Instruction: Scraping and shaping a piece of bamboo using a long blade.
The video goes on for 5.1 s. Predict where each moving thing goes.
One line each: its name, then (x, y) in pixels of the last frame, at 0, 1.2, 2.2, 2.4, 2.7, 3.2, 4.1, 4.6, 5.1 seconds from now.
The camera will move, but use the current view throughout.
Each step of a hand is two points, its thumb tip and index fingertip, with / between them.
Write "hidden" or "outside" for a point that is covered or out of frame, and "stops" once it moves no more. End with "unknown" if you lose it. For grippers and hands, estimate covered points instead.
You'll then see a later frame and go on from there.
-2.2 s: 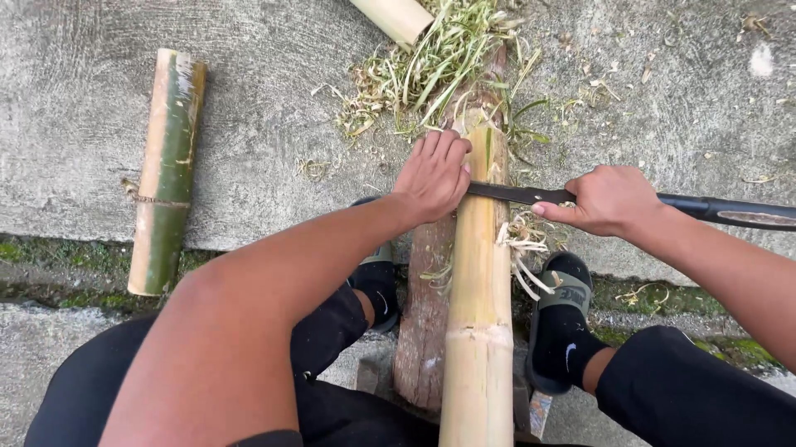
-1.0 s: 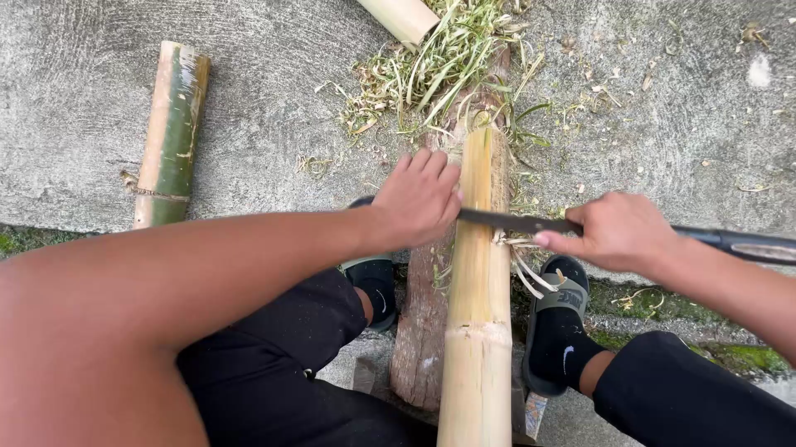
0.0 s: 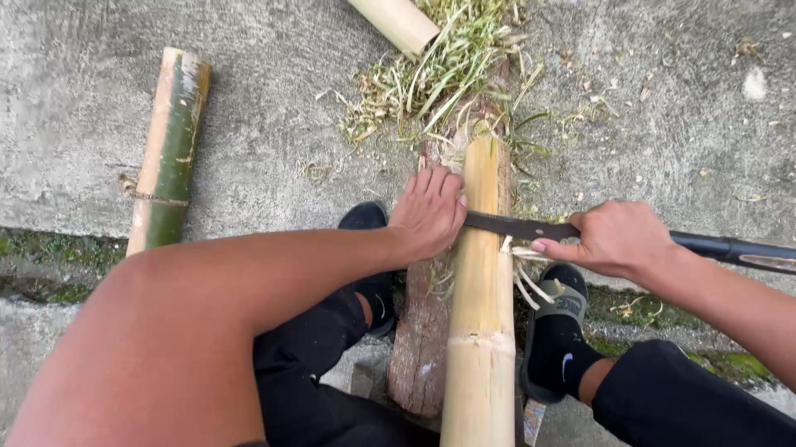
long blade with black handle: (616, 236) (627, 255) (631, 242) (631, 237) (631, 226) (624, 223) (626, 234) (612, 171) (598, 134)
left hand: (461, 200)/(456, 184) (462, 222)/(465, 201) (467, 213)/(470, 195) (469, 204)/(469, 189) (468, 205)/(470, 190) (466, 198)/(463, 187) (469, 206)/(472, 190) (468, 140)/(466, 130) (458, 104)/(457, 92)
right hand: (538, 249)/(591, 245) (544, 273)/(605, 263) (548, 263)/(609, 253) (549, 254)/(611, 252) (550, 250)/(615, 248) (545, 244)/(609, 239) (549, 252)/(602, 248) (539, 182)/(584, 183) (526, 140)/(578, 150)

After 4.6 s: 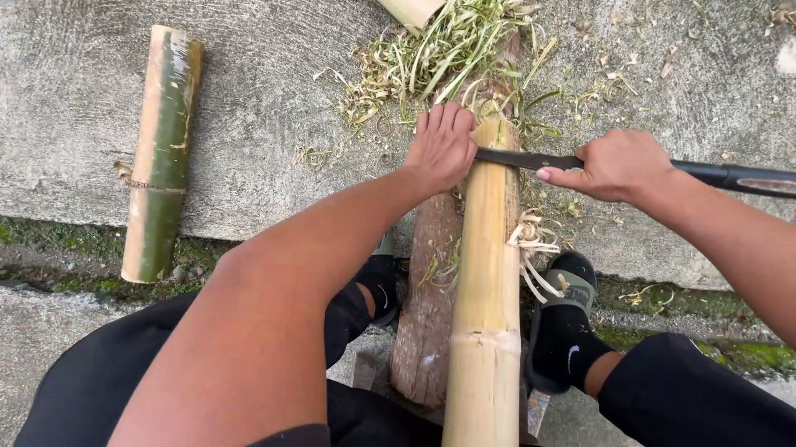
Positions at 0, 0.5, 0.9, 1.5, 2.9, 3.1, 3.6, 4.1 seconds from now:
long blade with black handle: (619, 166) (605, 128) (610, 182) (627, 205) (602, 133) (604, 133) (724, 153) (739, 176)
large scraped bamboo tube: (486, 313) (486, 313) (486, 313) (486, 313) (486, 313) (486, 313) (480, 312) (467, 344)
left hand: (469, 138)/(467, 128) (459, 101)/(458, 89) (465, 146)/(468, 128) (482, 168)/(475, 138) (477, 93)/(479, 54) (480, 91)/(476, 54) (529, 339)/(452, 257) (468, 428)/(469, 389)
right hand: (543, 179)/(591, 179) (530, 136)/(585, 145) (533, 187)/(585, 197) (546, 219)/(599, 220) (536, 142)/(583, 146) (537, 139)/(582, 144) (652, 160)/(707, 178) (743, 196)/(739, 207)

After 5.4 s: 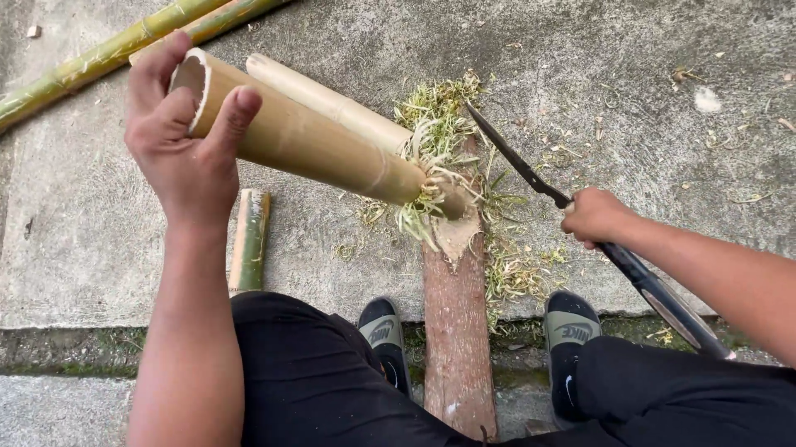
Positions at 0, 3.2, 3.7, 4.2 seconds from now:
long blade with black handle: (578, 214) (557, 240) (577, 218) (595, 208)
large scraped bamboo tube: (326, 149) hidden hidden (395, 350)
right hand: (569, 224)/(576, 227) (526, 242)/(565, 256) (550, 214)/(594, 238) (584, 229)/(593, 215)

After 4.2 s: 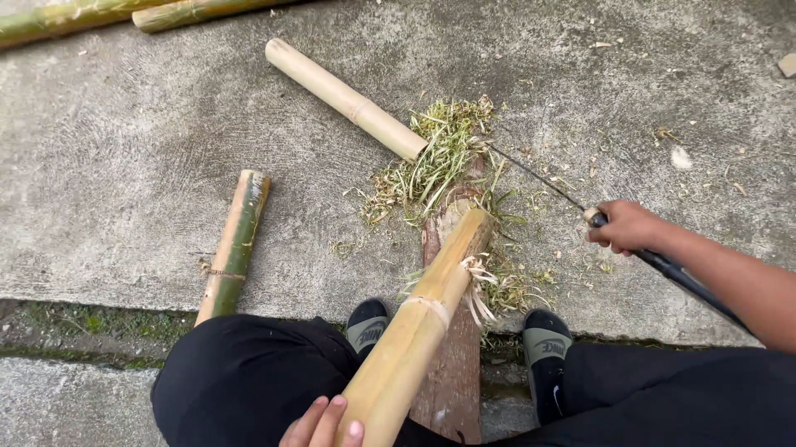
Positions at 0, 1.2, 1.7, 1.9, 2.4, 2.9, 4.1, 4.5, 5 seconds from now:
long blade with black handle: (599, 220) (678, 121) (609, 139) (623, 131) (621, 149) (524, 220) (504, 221) (509, 233) (463, 254)
large scraped bamboo tube: (410, 335) (470, 170) (435, 178) (443, 174) (449, 173) (424, 167) (395, 107) (408, 106) (424, 120)
left hand: (380, 425)/(354, 415) (507, 128)/(516, 29) (483, 128)/(432, 100) (470, 133)/(431, 106) (463, 157)/(432, 77) (456, 155)/(384, 49) (438, 120)/(341, 3) (434, 107)/(327, 30) (420, 118)/(329, 31)
right hand: (589, 237)/(596, 226) (630, 116)/(648, 123) (578, 136)/(598, 147) (590, 132)/(607, 144) (584, 145)/(597, 153) (500, 212)/(507, 216) (493, 210)/(493, 220) (490, 212)/(488, 226) (460, 243)/(456, 260)

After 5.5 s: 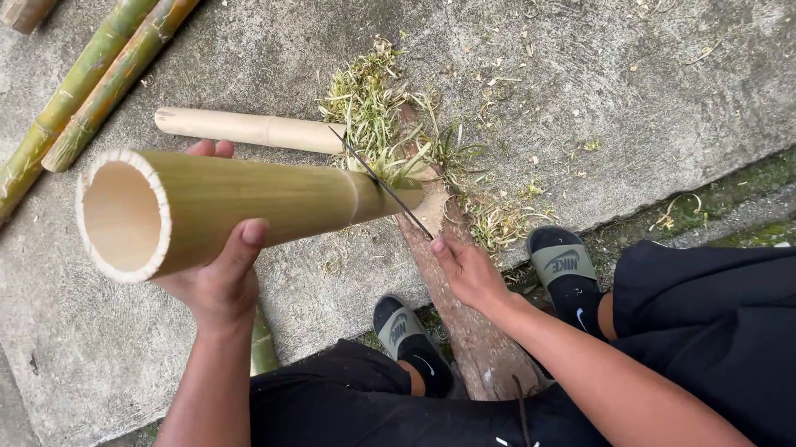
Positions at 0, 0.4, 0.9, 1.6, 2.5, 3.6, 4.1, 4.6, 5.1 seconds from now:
long blade with black handle: (442, 248) (441, 263) (454, 263) (452, 256) (439, 259) (450, 265) (456, 260) (457, 261) (446, 269)
large scraped bamboo tube: (261, 205) (274, 214) (277, 211) (270, 209) (261, 205) (252, 211) (264, 210) (263, 209) (262, 204)
left hand: (258, 223)/(170, 162) (256, 242)/(201, 172) (268, 239)/(210, 180) (290, 224)/(220, 178) (292, 215)/(205, 173) (279, 218)/(189, 178) (284, 219)/(205, 174) (284, 219)/(198, 174) (275, 209)/(188, 172)
right hand: (436, 243)/(440, 247) (426, 257)/(438, 271) (432, 253)/(451, 272) (441, 253)/(451, 263) (430, 258)/(434, 264) (440, 264)/(447, 271) (446, 260)/(456, 265) (446, 262)/(457, 267) (437, 268)/(444, 270)

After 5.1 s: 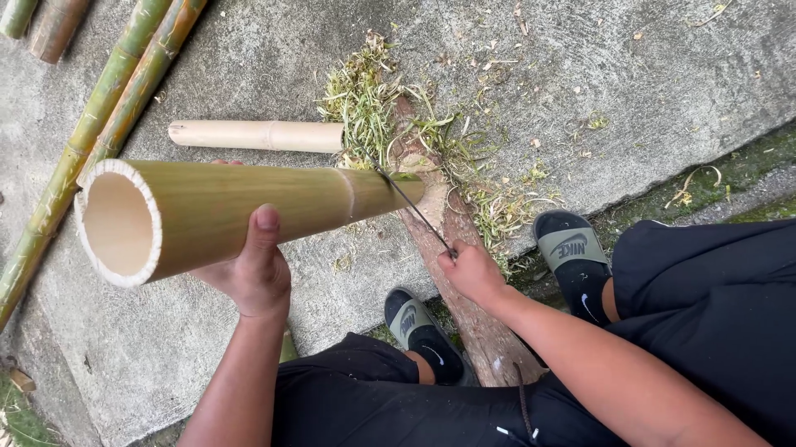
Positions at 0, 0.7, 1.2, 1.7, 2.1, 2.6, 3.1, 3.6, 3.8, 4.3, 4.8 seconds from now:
long blade with black handle: (454, 256) (435, 255) (438, 257) (432, 256) (441, 251) (451, 255) (447, 256) (457, 254) (427, 250) (454, 241) (473, 240)
left hand: (266, 212)/(181, 183) (281, 211)/(189, 182) (279, 211)/(205, 191) (272, 214)/(188, 192) (281, 216)/(198, 187) (274, 210)/(192, 194) (263, 211)/(181, 197) (288, 214)/(206, 180) (281, 209)/(213, 184) (293, 205)/(233, 176) (340, 215)/(291, 174)
right hand: (444, 256)/(452, 257) (425, 251)/(432, 255) (429, 256)/(434, 264) (421, 256)/(427, 263) (430, 253)/(433, 248) (440, 254)/(448, 261) (435, 256)/(442, 261) (446, 255)/(453, 260) (418, 252)/(424, 257) (443, 245)/(453, 243) (458, 248)/(469, 249)

